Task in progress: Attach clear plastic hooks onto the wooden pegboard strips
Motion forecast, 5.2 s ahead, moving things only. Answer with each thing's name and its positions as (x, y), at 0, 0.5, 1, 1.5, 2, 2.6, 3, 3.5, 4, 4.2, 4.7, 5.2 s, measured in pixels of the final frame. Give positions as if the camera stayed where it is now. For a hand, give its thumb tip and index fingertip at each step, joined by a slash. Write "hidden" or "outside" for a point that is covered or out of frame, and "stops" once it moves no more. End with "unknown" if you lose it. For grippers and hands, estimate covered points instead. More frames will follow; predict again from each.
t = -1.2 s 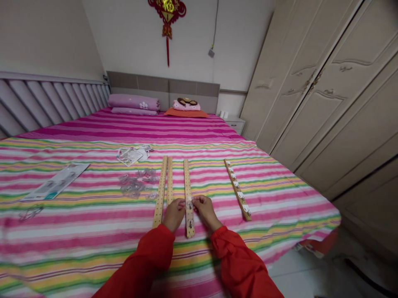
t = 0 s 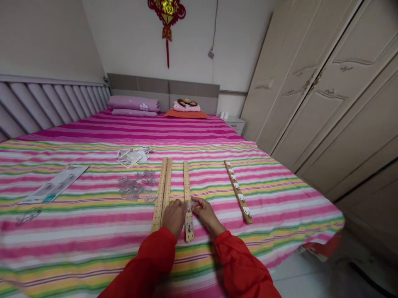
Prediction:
clear plastic hook: (150, 198) (150, 198) (150, 198) (152, 200) (169, 197) (178, 198) (186, 207) (186, 208) (186, 204) (186, 201) (188, 197) (188, 189)
left hand: (187, 208)/(190, 206) (186, 210)/(189, 203) (173, 200)/(175, 195) (149, 198)/(153, 198) (162, 202)/(170, 198) (175, 200)/(172, 197) (184, 206)/(181, 204) (185, 205)/(182, 200) (185, 198)/(182, 200) (183, 194)/(184, 198) (188, 193)/(187, 192) (188, 185)/(186, 184)
right hand: (192, 208)/(191, 199) (191, 209)/(185, 200) (193, 207)/(192, 198) (196, 204)/(194, 200) (192, 195)/(189, 201) (189, 200)/(188, 198) (193, 197)/(184, 205) (192, 200)/(187, 204) (190, 203)/(189, 200) (192, 199)/(192, 202) (192, 196)/(193, 199) (191, 191)/(192, 193)

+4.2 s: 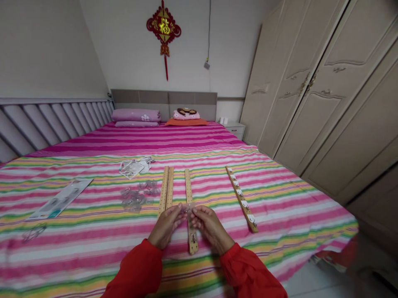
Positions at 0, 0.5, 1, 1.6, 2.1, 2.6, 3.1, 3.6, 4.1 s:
clear plastic hook: (187, 211) (190, 207) (190, 199) (190, 201) stops
left hand: (184, 204)/(186, 208) (189, 202)/(188, 202) (190, 194)/(187, 193) (188, 197)/(187, 197) (188, 198)/(187, 198) (190, 199)/(186, 200) (192, 197)/(188, 201) (150, 198)/(155, 194) (146, 203)/(147, 203)
right hand: (193, 209)/(194, 212) (194, 206)/(195, 208) (193, 200)/(194, 202) (194, 201)/(196, 203) (193, 202)/(195, 204) (192, 204)/(196, 202) (191, 206)/(195, 203) (194, 202)/(196, 203) (196, 201)/(197, 203)

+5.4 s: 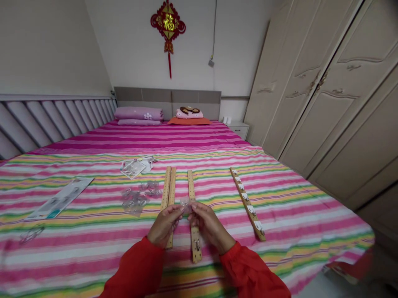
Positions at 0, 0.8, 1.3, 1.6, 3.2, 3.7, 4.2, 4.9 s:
clear plastic hook: (186, 208) (195, 209) (193, 199) (194, 192) (193, 189) (193, 190) (191, 197) (191, 197)
left hand: (186, 207)/(183, 209) (190, 210)/(193, 210) (187, 200)/(188, 205) (194, 190)/(189, 194) (190, 192)/(188, 195) (193, 191)/(188, 191) (183, 183)/(181, 188) (150, 194)/(150, 195)
right hand: (191, 206)/(188, 205) (193, 202)/(192, 200) (196, 201)/(197, 204) (196, 193)/(198, 195) (195, 195)/(197, 195) (191, 196)/(197, 194) (195, 197)/(196, 195) (198, 198)/(199, 200)

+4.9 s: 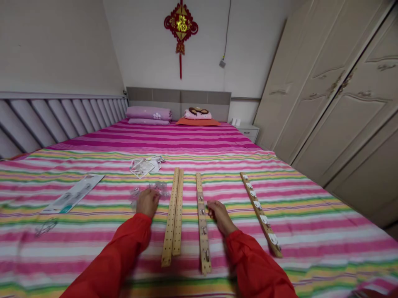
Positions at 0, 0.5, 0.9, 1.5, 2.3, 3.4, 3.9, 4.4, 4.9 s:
wooden pegboard strip: (201, 214) (202, 221) (203, 227) stops
clear plastic hook: (154, 191) (154, 199) (170, 214) (199, 211) (200, 195) stops
left hand: (158, 195)/(159, 196) (156, 197)/(154, 197) (165, 212)/(163, 210) (197, 203)/(193, 204) (200, 190)/(195, 192) unknown

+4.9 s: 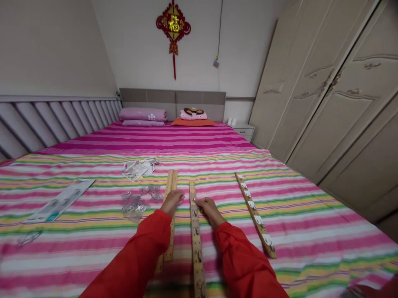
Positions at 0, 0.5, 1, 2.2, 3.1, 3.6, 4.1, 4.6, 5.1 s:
clear plastic hook: hidden (134, 217) hidden (184, 237) (181, 234) (180, 235) (178, 211) (188, 187) (192, 186)
left hand: (186, 189)/(184, 195) (140, 223)/(138, 219) unknown
right hand: (197, 201)/(201, 204) (202, 216)/(203, 213) (202, 219)/(202, 216) (189, 219)/(187, 223) (186, 229)/(191, 232) (207, 239)/(210, 248) (204, 274)/(200, 281) (208, 270)/(206, 285) (202, 194)/(203, 197)

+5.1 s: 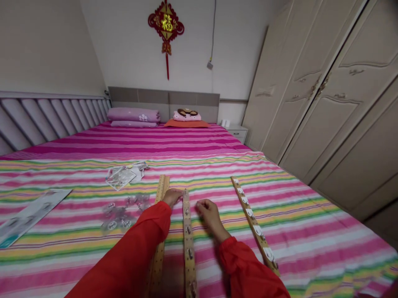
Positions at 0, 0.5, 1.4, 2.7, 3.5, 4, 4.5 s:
wooden pegboard strip: (188, 240) (188, 240) (188, 240) (188, 240) (191, 247) (190, 246) (218, 227)
right hand: (197, 203)/(198, 206) (190, 197)/(192, 202) (186, 199)/(191, 201) (199, 206)/(199, 215) outside outside outside

